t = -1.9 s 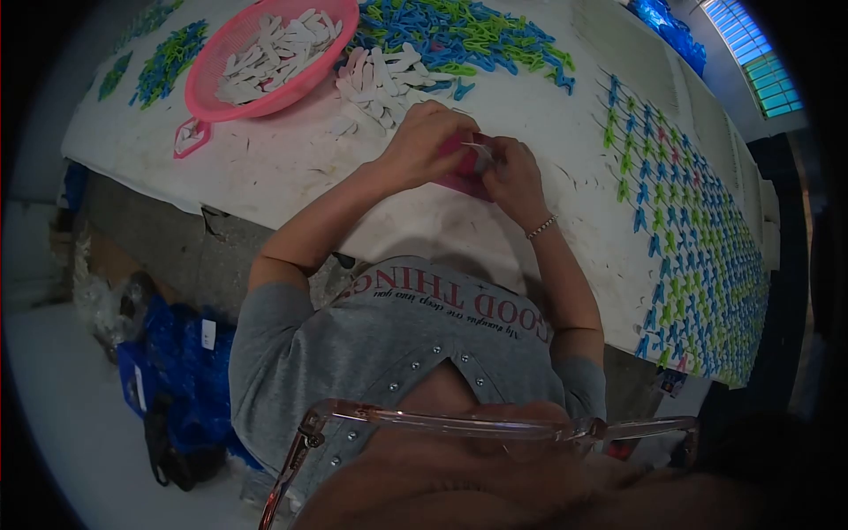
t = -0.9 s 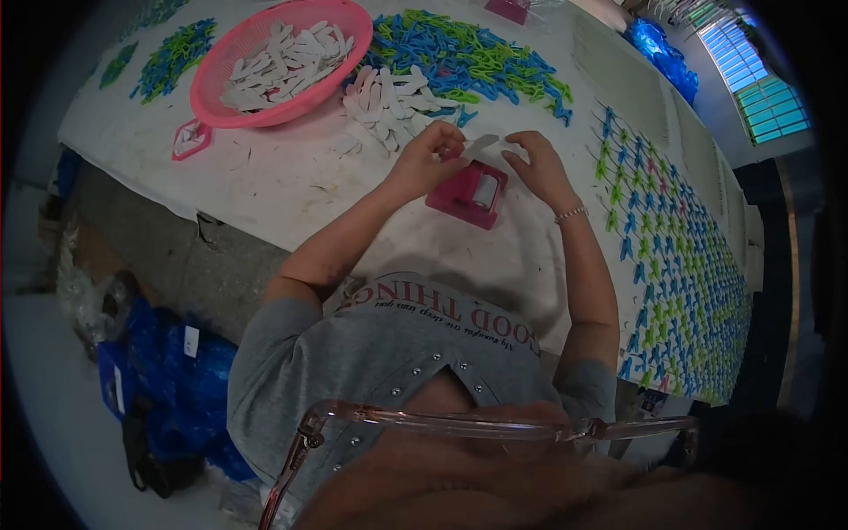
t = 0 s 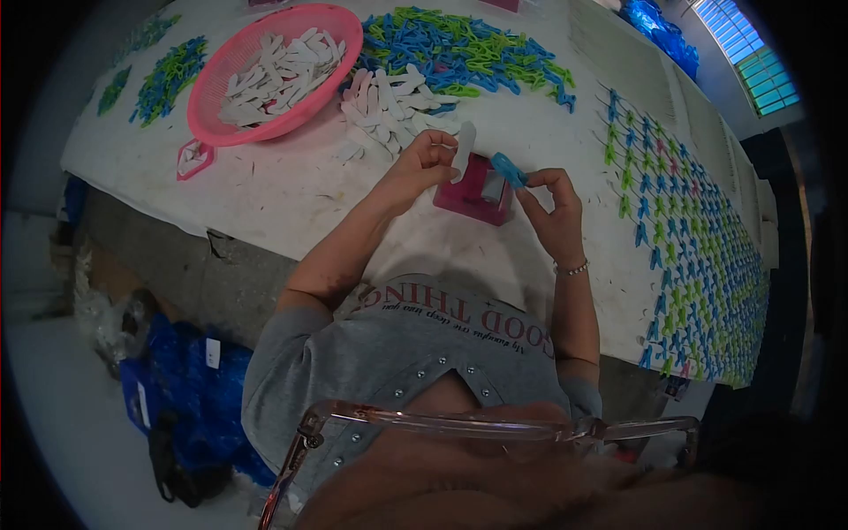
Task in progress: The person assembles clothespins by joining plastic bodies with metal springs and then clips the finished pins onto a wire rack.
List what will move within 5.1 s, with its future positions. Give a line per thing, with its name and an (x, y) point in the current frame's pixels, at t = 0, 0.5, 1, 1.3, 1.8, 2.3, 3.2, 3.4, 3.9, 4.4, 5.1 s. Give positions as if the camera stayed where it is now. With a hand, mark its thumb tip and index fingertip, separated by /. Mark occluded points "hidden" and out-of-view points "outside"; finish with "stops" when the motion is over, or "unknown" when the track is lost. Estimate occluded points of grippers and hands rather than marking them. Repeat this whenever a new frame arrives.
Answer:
white strip: (462, 150) (475, 164) (571, 161) (601, 168) stops
blue clothespin: (507, 170) (486, 177) (582, 171) (604, 176) stops
left hand: (455, 173)/(456, 144) (459, 186)/(463, 155) (458, 161)/(455, 138) (456, 158)/(455, 138) (456, 160)/(455, 141) (451, 154)/(451, 140) (434, 139)/(435, 130) (436, 140)/(436, 131) (427, 135)/(424, 139) (424, 132)/(421, 139) (456, 98)/(461, 87)
right hand: (519, 191)/(531, 183) (500, 198)/(510, 187) (589, 181)/(578, 184) (609, 183)/(600, 183) (611, 181)/(603, 180) (604, 189)/(594, 191) (585, 191)/(598, 192) (584, 191)/(597, 191) (593, 207)/(602, 206) (601, 218)/(612, 222) (579, 201)/(588, 205)

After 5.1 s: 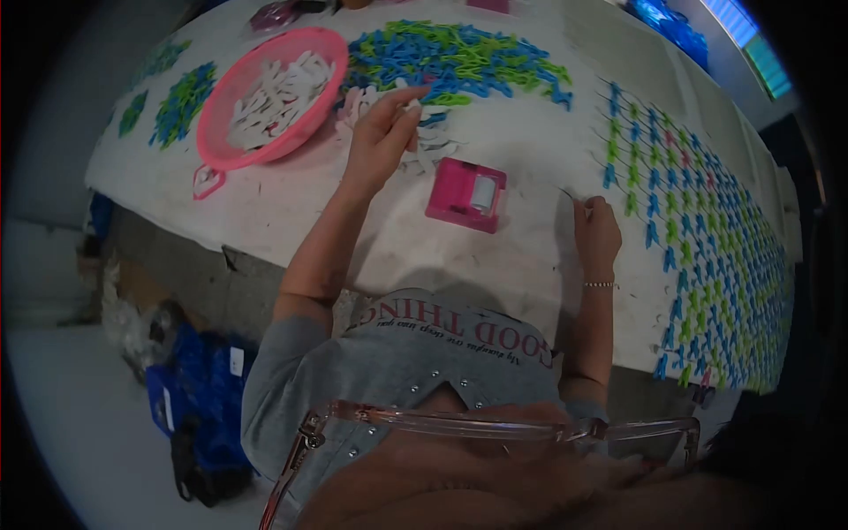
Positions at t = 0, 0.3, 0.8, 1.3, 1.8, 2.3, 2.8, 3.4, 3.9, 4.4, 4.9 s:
white strip: hidden hidden hidden (415, 108) (460, 155) (466, 185) (498, 191) (483, 182) (482, 190) (520, 187) (452, 153)
left hand: (420, 110)/(428, 98) (418, 27)/(421, 11) (403, 101)/(401, 94) (410, 109)/(413, 100) (441, 138)/(451, 129) (446, 186)/(453, 178) (473, 191)/(472, 188) (473, 187)/(471, 174) (462, 192)/(464, 175) (498, 195)/(501, 180) (451, 175)/(442, 154)
right hand: (578, 203)/(589, 207) (560, 203)/(570, 207) (561, 205)/(570, 208) (560, 205)/(569, 208) (484, 170)/(483, 159) (486, 190)/(482, 183) (519, 201)/(516, 190) (490, 193)/(493, 168) (502, 204)/(501, 184) (537, 196)/(538, 169) (556, 90)/(565, 90)

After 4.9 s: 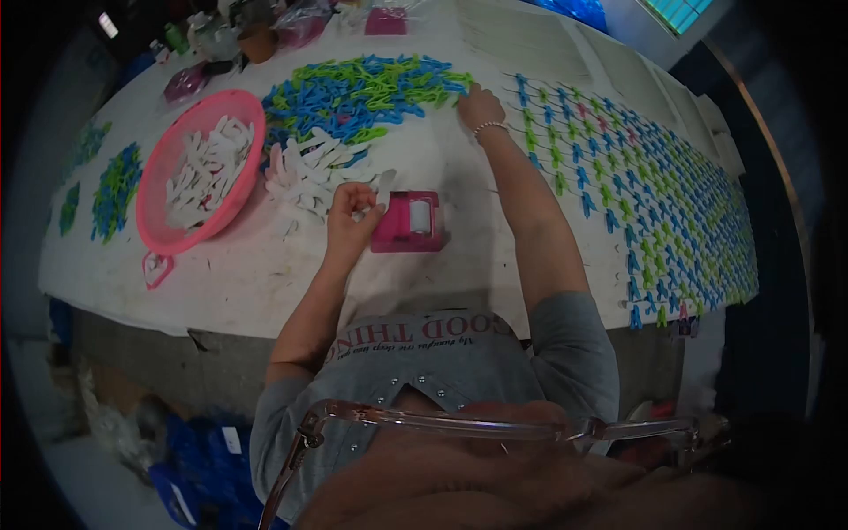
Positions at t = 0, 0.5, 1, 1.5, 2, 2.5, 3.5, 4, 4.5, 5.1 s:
white strip: (379, 187) (378, 191) (384, 201) (394, 209) (478, 205) (611, 240) hidden hidden hidden (610, 241)
blue clothespin: hidden (424, 112) (428, 203) (413, 213) (497, 210) (613, 247) hidden hidden hidden (611, 249)
left hand: (384, 208)/(370, 191) (380, 211)/(369, 192) (382, 225)/(374, 201) (388, 230)/(380, 205) (374, 217)/(364, 187) (365, 207)/(358, 187) (357, 200)/(353, 185) stops
right hand: (463, 98)/(472, 95) (437, 120)/(445, 113) (445, 220)/(446, 198) (427, 230)/(429, 206) (512, 228)/(520, 222) (617, 254)/(622, 260) (617, 227)/(616, 226) (610, 219)/(613, 213) (593, 210)/(595, 206) (617, 252)/(620, 248)

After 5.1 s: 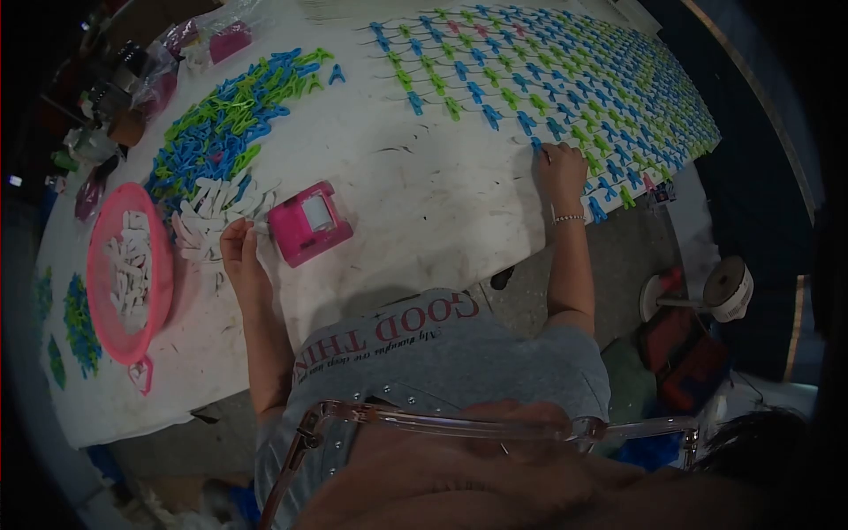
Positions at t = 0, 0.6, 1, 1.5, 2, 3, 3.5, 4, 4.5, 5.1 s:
white strip: hidden hidden hidden (205, 187) (254, 199) (284, 223) (324, 196) (294, 201) (313, 215) (298, 189)
left hand: (248, 232)/(242, 220) (200, 222)/(199, 214) (246, 182)/(239, 174) (179, 178)/(179, 179) (219, 192)/(222, 182) (261, 234)/(257, 229) (310, 221)/(304, 218) (286, 221)/(272, 202) (296, 232)/(287, 217) (297, 218)/(283, 204)
right hand: (543, 151)/(545, 146) (461, 141)/(456, 134) (357, 190)/(367, 187) (317, 200)/(325, 195) (272, 204)/(264, 193) (309, 215)/(300, 213) (332, 185)/(317, 175) (309, 215)/(300, 195) (334, 213)/(318, 201) (326, 147)/(310, 131)

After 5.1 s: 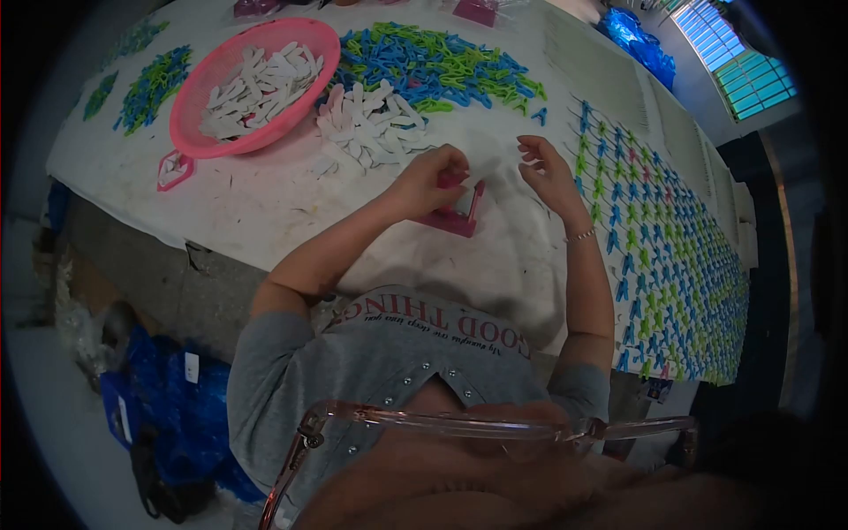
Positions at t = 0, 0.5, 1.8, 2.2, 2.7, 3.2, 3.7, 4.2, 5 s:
white strip: (480, 174) (409, 184) (453, 201) (568, 262) (622, 309) stops
green clothespin: hidden hidden (463, 222) (581, 273) (622, 315) stops
white strip: hidden hidden hidden hidden hidden hidden hidden (462, 164) (456, 190)
left hand: (463, 192)/(462, 173) (435, 189)/(431, 164) (437, 225)/(443, 192) (432, 196)/(435, 160) (421, 175)/(422, 150) (396, 147)/(395, 126) (422, 124)/(428, 120) (450, 145)/(453, 136) (432, 186)/(435, 179)
right hand: (522, 166)/(521, 144) (512, 107)/(531, 107) (487, 225)/(482, 218) (586, 290)/(588, 288) (621, 325)/(623, 325) (627, 319)/(633, 318) (580, 244)/(583, 243) (481, 187)/(482, 173) (480, 205)/(478, 194)

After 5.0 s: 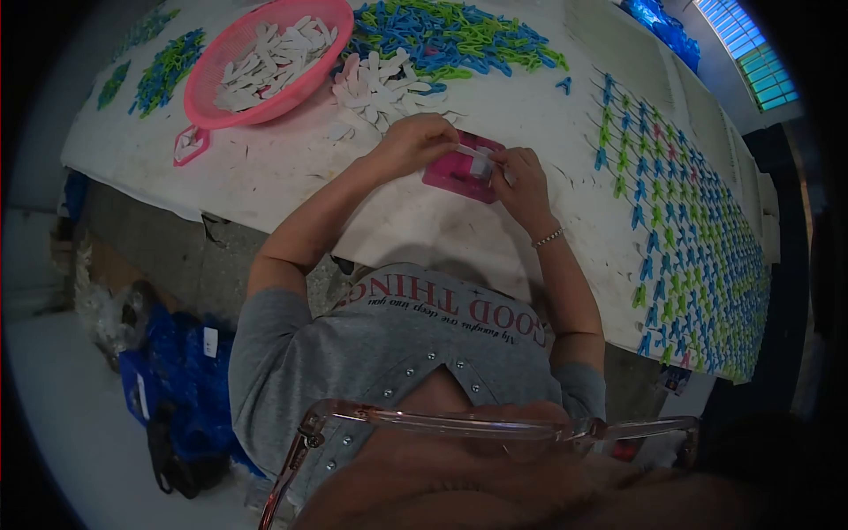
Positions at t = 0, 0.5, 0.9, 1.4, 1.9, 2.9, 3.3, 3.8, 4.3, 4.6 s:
white strip: (474, 154) (516, 144) (481, 138) (485, 161) (513, 144) (450, 116) (469, 139) (471, 145) (589, 218) (635, 314)
blue clothespin: (564, 85) (564, 85) (564, 85) (564, 85) (564, 85) (520, 113) (492, 160) (488, 156) (592, 232) (631, 325)
left hand: (449, 149)/(452, 142) (489, 163)/(488, 155) (474, 144)/(480, 120) (466, 161)/(469, 145) (491, 157)/(492, 138) (442, 137)/(438, 115) (454, 160)/(457, 136) (457, 162)/(456, 138) (459, 148)/(456, 111) (442, 130)/(439, 106)
right hand: (499, 169)/(497, 158) (518, 151)/(527, 131) (489, 162)/(490, 138) (505, 175)/(505, 156) (550, 154)/(551, 131) (526, 121)/(533, 104) (502, 174)/(516, 163) (505, 184)/(519, 169) (600, 257)/(608, 258) (633, 338)/(636, 340)

